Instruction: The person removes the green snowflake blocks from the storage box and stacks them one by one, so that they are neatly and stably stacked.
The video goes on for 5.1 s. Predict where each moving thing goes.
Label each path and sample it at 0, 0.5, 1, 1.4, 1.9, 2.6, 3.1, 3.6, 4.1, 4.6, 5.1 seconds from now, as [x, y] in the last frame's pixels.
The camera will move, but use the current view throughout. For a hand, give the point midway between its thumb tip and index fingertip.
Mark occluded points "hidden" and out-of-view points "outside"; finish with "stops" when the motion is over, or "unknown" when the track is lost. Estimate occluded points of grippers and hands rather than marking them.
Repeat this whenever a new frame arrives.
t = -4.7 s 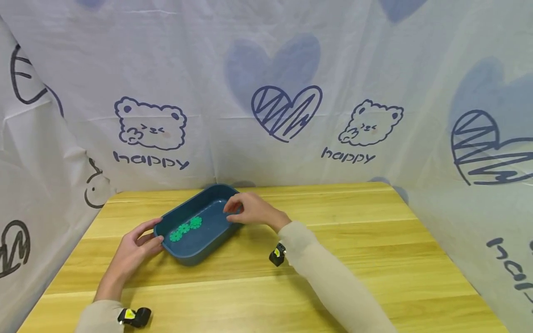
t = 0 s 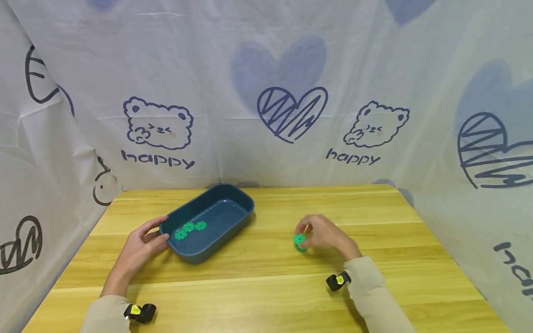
right hand: [295, 237] [297, 240] [296, 242] [296, 242] [296, 242] [295, 237] [277, 223] [244, 216] [218, 218] [203, 222] [201, 222]

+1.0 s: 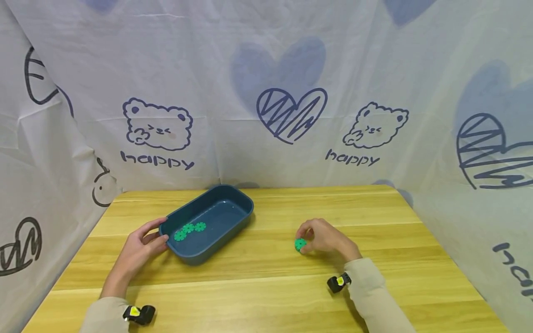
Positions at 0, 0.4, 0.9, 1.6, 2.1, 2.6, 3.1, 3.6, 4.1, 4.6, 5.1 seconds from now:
right hand: [296, 243] [296, 243] [296, 243] [295, 238] [276, 224] [243, 217] [218, 219] [202, 223] stops

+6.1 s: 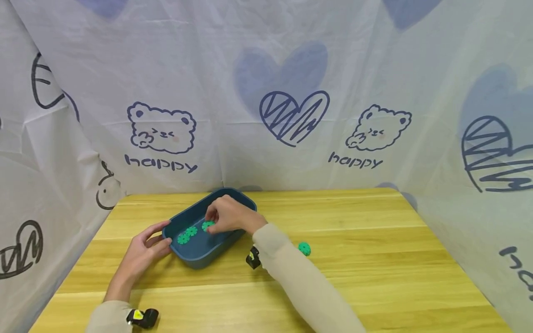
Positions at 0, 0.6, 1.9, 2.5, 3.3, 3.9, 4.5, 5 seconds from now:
green snowflake block: [207, 226] [252, 221] [302, 240] [304, 246] stops
right hand: [209, 224] [250, 221] [298, 238] [300, 242] stops

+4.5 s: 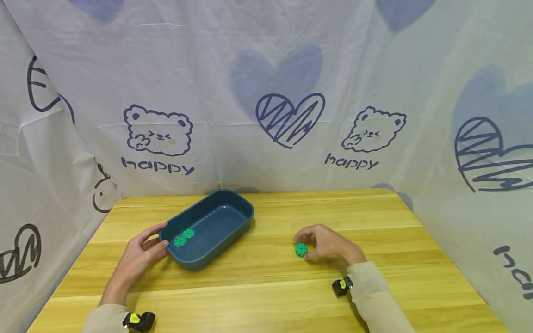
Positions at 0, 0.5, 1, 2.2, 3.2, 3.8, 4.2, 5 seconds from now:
green snowflake block: [188, 234] [188, 234] [188, 234] [188, 234] [189, 234] [194, 238] [197, 240] [199, 243]
right hand: [295, 247] [295, 246] [294, 240] [217, 223] [189, 233] [193, 235] [197, 237] [201, 239]

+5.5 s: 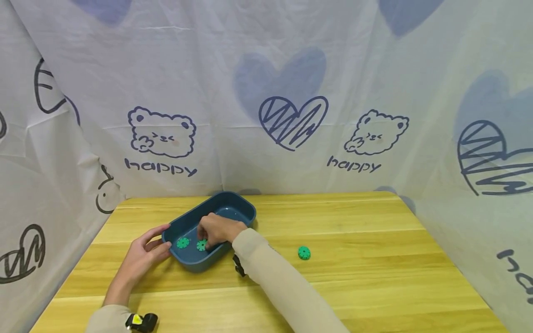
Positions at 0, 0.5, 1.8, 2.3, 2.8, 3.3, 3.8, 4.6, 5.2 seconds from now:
green snowflake block: [202, 245] [203, 246] [203, 239] [214, 230] [241, 230] [266, 233] [286, 239] [302, 246] [304, 250]
right hand: [204, 241] [204, 243] [206, 236] [217, 227] [242, 229] [266, 231] [285, 237] [299, 243] [301, 246]

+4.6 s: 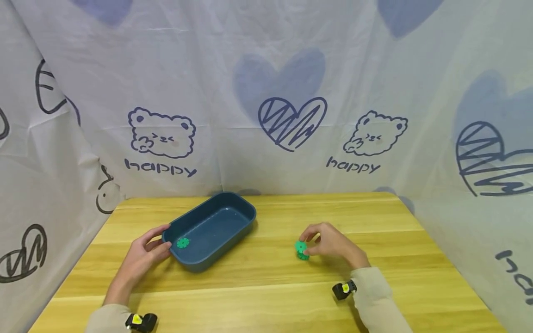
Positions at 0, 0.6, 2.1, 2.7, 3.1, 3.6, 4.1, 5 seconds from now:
right hand: [298, 243] [300, 247] [300, 248] [300, 247] [300, 248] [297, 241] [251, 225] [196, 237]

